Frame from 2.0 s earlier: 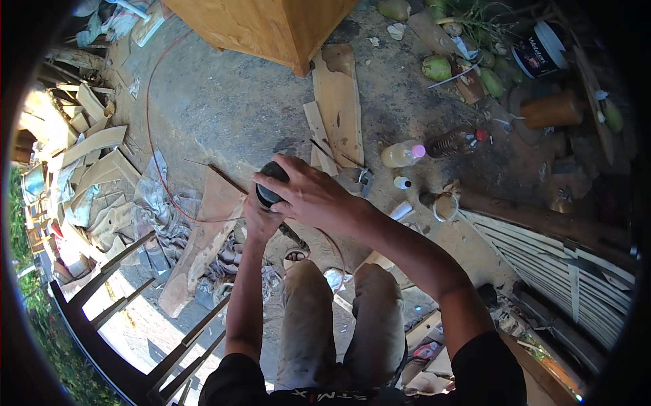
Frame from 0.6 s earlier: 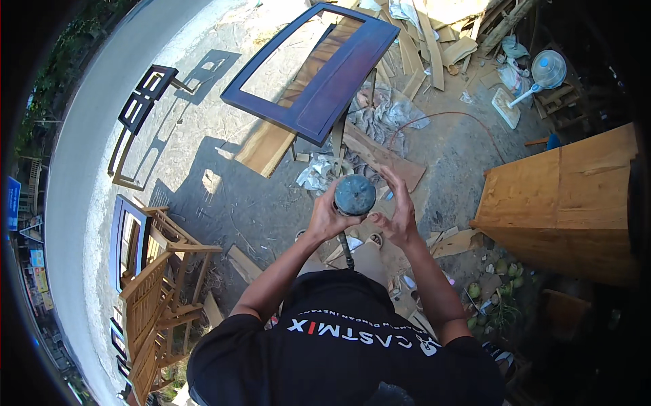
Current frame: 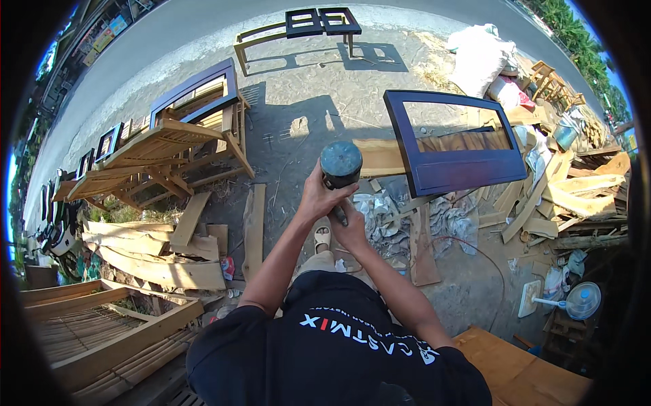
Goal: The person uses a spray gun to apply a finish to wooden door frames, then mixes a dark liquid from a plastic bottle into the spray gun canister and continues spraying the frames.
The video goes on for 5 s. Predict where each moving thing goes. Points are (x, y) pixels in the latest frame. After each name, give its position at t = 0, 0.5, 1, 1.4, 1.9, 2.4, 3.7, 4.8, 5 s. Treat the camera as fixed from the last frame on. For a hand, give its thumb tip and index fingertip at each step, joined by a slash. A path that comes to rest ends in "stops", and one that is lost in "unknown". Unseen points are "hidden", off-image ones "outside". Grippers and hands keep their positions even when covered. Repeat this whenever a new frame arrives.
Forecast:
spray gun with dark canister: (340, 173) (327, 143) (324, 148) (348, 145) (439, 114) (453, 108) (432, 91) (504, 100) (514, 102)
left hand: (357, 187)/(339, 161) (332, 200)/(339, 200) (345, 207)/(350, 206) (373, 209)/(377, 206) (429, 173)/(435, 174) (437, 159)/(441, 162) (392, 19)/(405, 34) (357, 228)/(339, 236) (362, 230)/(345, 237)
right hand: (328, 211)/(334, 201) (313, 168)/(322, 173) (318, 177)/(322, 180) (354, 175)/(354, 177) (424, 127)/(423, 135) (434, 115)/(437, 127) (421, 101)/(419, 116) (494, 103)/(494, 120) (504, 103)/(503, 118)

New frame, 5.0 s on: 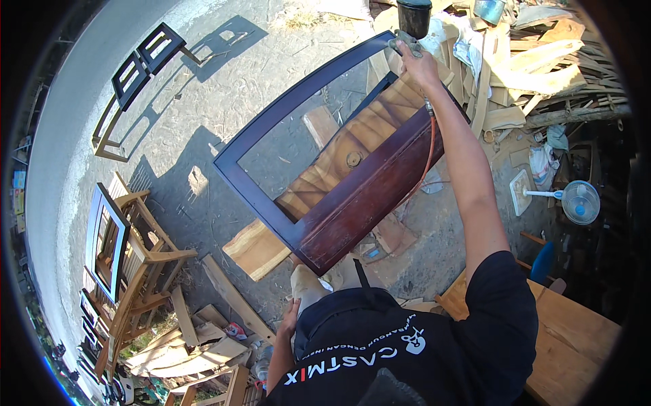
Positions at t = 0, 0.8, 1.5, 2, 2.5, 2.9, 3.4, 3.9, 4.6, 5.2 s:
spray gun with dark canister: (412, 30) (403, 50) (295, 125) (391, 72) (444, 44) (432, 46) (324, 102) (252, 154) (313, 179) (304, 209)
right hand: (395, 42)/(404, 62) (391, 72)/(399, 91) (301, 162)/(314, 165) (375, 93)/(381, 112) (424, 55)/(428, 72) (416, 61)/(420, 79) (322, 138)/(331, 143) (263, 191)/(282, 186) (316, 218)/(330, 221) (307, 251)/(324, 247)

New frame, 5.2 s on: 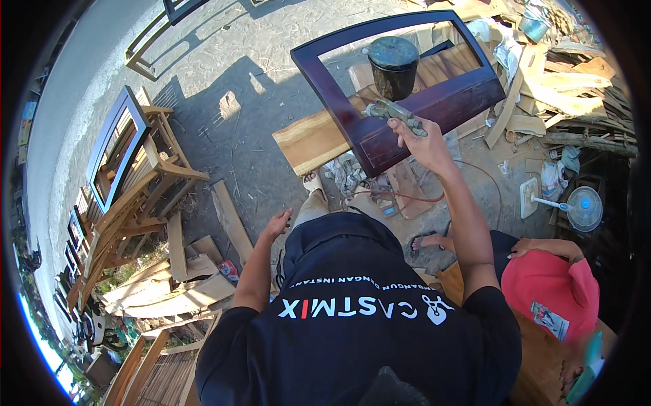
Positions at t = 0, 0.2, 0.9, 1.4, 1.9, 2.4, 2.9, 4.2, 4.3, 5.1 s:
spray gun with dark canister: (394, 86) (360, 46) (413, 164) (395, 179) (391, 179) (397, 217) (486, 169) (516, 141) (513, 142) (395, 179)
left hand: (291, 209)/(290, 212) (296, 216)/(295, 218) (237, 206)/(240, 209) (235, 196)/(237, 198) (232, 196)/(234, 199) (242, 184)/(243, 186) (247, 195)/(246, 199) (334, 211)/(330, 211) (331, 212)/(328, 211) (384, 249)/(390, 242)
right hand: (390, 121)/(395, 133) (353, 81)/(362, 85) (388, 191)/(393, 200) (360, 194)/(369, 194) (357, 193)/(364, 192) (366, 236)/(373, 233) (463, 177)/(457, 189) (506, 151)/(497, 159) (501, 155)/(492, 163) (391, 225)/(386, 219)

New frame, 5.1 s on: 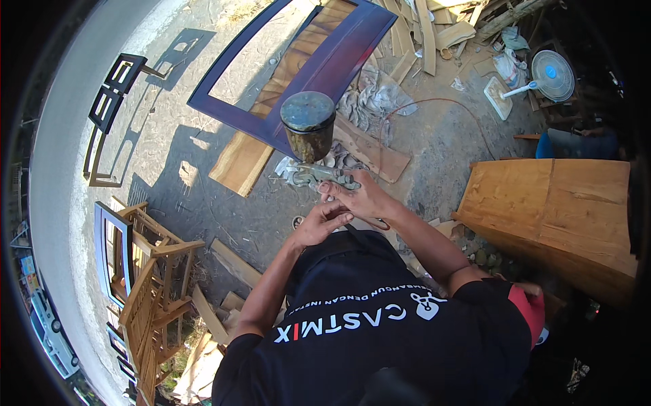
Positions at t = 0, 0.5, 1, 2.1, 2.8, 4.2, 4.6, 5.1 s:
spray gun with dark canister: (311, 148) (238, 194) (306, 147) (413, 0) (365, 52) (429, 2) (448, 14) (425, 40)
left hand: (346, 217)/(352, 208) (307, 231)/(307, 226) (354, 211)/(356, 198) (311, 256)/(309, 259) (292, 250)/(292, 253) (327, 230)/(326, 235) (335, 227)/(332, 233) (312, 219)/(310, 223)
right hand: (321, 189)/(323, 188) (257, 235)/(261, 220) (315, 186)/(324, 188) (401, 11)/(409, 22) (363, 77)/(373, 92) (419, 11)/(421, 24) (442, 24)/(444, 40) (426, 61)/(428, 71)

